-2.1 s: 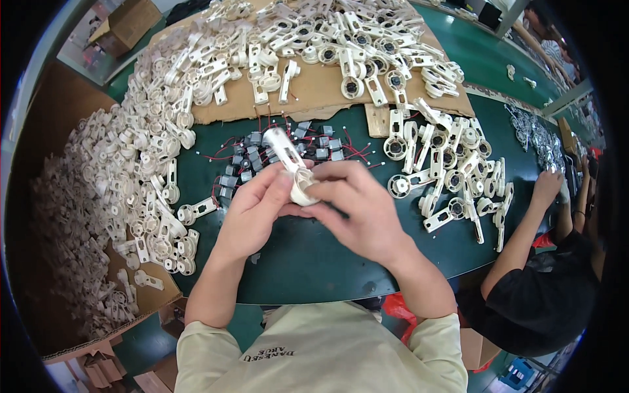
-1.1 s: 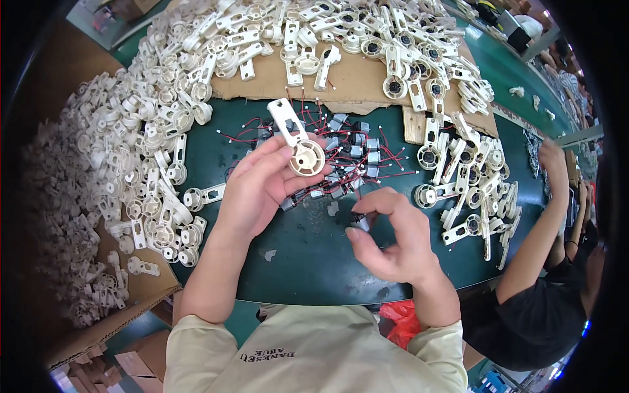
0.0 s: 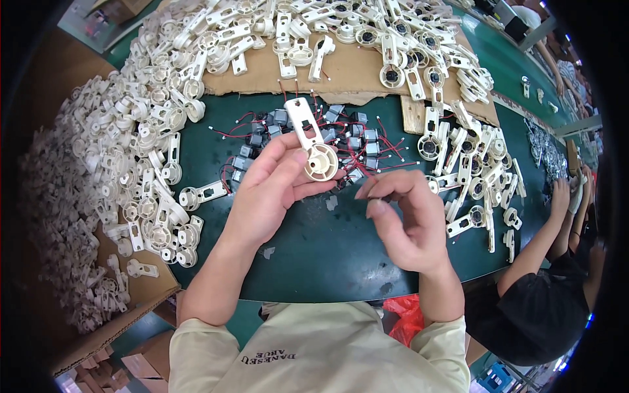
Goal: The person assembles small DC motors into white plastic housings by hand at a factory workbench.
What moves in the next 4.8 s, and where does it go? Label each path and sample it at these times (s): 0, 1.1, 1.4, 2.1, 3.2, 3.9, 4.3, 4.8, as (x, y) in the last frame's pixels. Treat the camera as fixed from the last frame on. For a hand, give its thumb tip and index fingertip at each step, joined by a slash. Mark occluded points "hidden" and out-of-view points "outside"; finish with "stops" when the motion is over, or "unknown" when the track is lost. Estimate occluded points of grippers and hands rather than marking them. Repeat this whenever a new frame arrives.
white plastic housing: (312, 140) (304, 139) (308, 139) (347, 167) (325, 158) (319, 161) (336, 160) (345, 158)
small DC motor with wires: (381, 203) (359, 196) (369, 191) (359, 185) (338, 185) (331, 187) (339, 185) (344, 183)
left hand: (298, 151)/(314, 136) (304, 163)/(304, 143) (301, 159)/(304, 140) (345, 200)/(344, 159) (325, 184)/(341, 152) (333, 196)/(339, 164) (345, 195)/(347, 164) (346, 193)/(351, 166)
right hand: (370, 204)/(372, 192) (352, 203)/(359, 174) (358, 200)/(364, 176) (357, 199)/(365, 174) (353, 206)/(354, 169) (362, 192)/(364, 167) (361, 190)/(364, 166) (356, 183)/(357, 166)

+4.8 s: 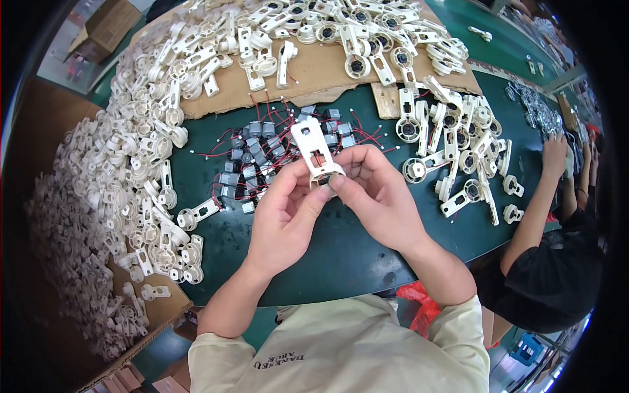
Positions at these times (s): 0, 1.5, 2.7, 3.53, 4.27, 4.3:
white plastic housing: (317, 157) (320, 165) (441, 113) stops
small DC motor with wires: (327, 181) (321, 193) (455, 122) stops
white plastic housing with motor fitted: (285, 63) (285, 63) (281, 63) (364, 109) stops
white plastic housing: hidden hidden hidden (260, 55) (272, 150) (277, 154)
left hand: (327, 192)/(328, 164) (334, 206)/(314, 176) (269, 65)/(275, 58) (271, 70)/(247, 69) (252, 168)/(276, 145) (261, 173)/(282, 150)
right hand: (335, 180)/(334, 163) (326, 195)/(327, 171) (386, 143)/(390, 134) (322, 194)/(319, 179) (342, 183)/(344, 173) (338, 188)/(342, 181)

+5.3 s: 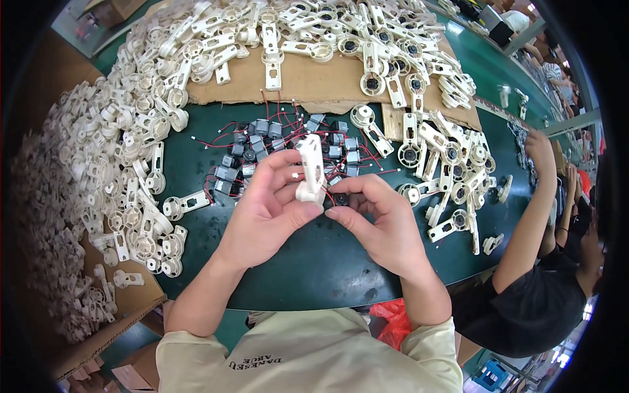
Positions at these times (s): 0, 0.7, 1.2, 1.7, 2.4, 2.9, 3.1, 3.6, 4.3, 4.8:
white plastic housing: (312, 171) (322, 168) (310, 175) (312, 176) (325, 183) (329, 182) (321, 171) (321, 175) hidden hidden
small DC motor with wires: (340, 199) (330, 196) (317, 199) (315, 201) (333, 205) (333, 205) (329, 198) (323, 201) hidden hidden
white plastic housing: (273, 71) (273, 71) (273, 71) (273, 71) (273, 71) (273, 71) (273, 71) (273, 71) (265, 70) (240, 61)
left hand: (312, 201)/(304, 163) (320, 208)/(320, 177) (316, 211)/(322, 177) (314, 201)/(322, 178) (328, 214)/(326, 191) (325, 216)/(323, 191) (321, 211)/(318, 185) (329, 212)/(310, 193) (255, 66)/(275, 55) (255, 90)/(249, 67)
right hand: (334, 212)/(335, 190) (336, 209)/(338, 186) (331, 204)/(334, 187) (331, 206)/(335, 188) (335, 201)/(335, 185) (330, 202)/(332, 188) (332, 201)/(329, 177) (323, 204)/(327, 184) (408, 149)/(416, 135) (356, 197)/(370, 193)

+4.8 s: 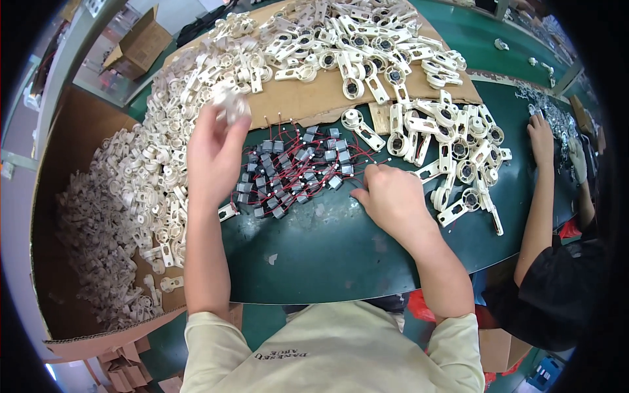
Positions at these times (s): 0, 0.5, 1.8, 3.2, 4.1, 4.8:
white plastic housing: (229, 102) (225, 164) (304, 181) (307, 177) (297, 183) (321, 181)
small DC motor with wires: hidden hidden (346, 206) (327, 197) (308, 200) (323, 203)
left hand: (245, 120)/(239, 104) (233, 174)/(230, 155) (299, 194)/(306, 178) (310, 203)/(310, 182) (311, 207)/(310, 180) (322, 213)/(315, 184)
right hand: (361, 194)/(374, 188) (350, 191)/(365, 190) (321, 200)/(327, 193) (329, 209)/(329, 186) (325, 204)/(321, 184) (324, 199)/(327, 185)

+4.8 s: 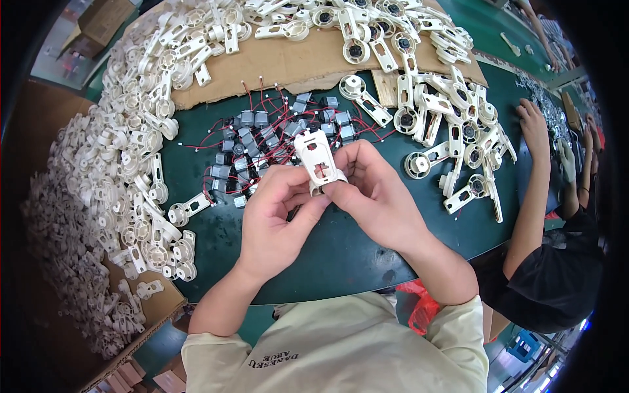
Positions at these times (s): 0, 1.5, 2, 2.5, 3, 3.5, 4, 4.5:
white plastic housing with motor fitted: (365, 99) (365, 99) (365, 99) (365, 99) (358, 103) (385, 40) hidden hidden
left hand: (323, 201)/(314, 166) (325, 201)/(307, 185) (252, 174)/(248, 150) (253, 142)/(256, 118) (336, 102)/(358, 82) (383, 34)/(376, 5) (214, 17)/(210, 19) (194, 94)/(186, 82)
right hand: (327, 186)/(329, 168) (324, 195)/(325, 174) (411, 120)/(419, 103) (361, 158)/(365, 141) (344, 156)/(348, 167) (333, 163)/(339, 170) (340, 165)/(346, 168) (341, 164)/(345, 163)

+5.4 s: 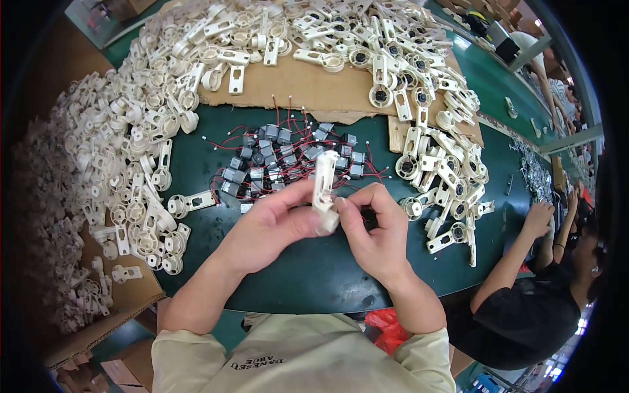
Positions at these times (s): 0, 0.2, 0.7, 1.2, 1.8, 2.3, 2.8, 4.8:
white plastic housing: (325, 191) (292, 189) (309, 185) (304, 176) (324, 184) (307, 183) (317, 180) (439, 140)
small DC motor with wires: (370, 218) (377, 222) (365, 229) (350, 213) (342, 207) (320, 204) (321, 204) (442, 161)
left hand: (309, 203)/(320, 176) (323, 209)/(320, 194) (311, 202)/(328, 179) (301, 192)/(302, 179) (323, 213)/(323, 188) (323, 214)/(325, 178) (323, 215)/(329, 188) (347, 174)/(344, 138)
right hand: (338, 205)/(347, 206) (345, 209)/(356, 211) (336, 215)/(347, 214) (337, 221)/(343, 200) (338, 218)/(344, 195) (347, 205)/(346, 184) (337, 209)/(340, 201) (442, 165)/(448, 155)

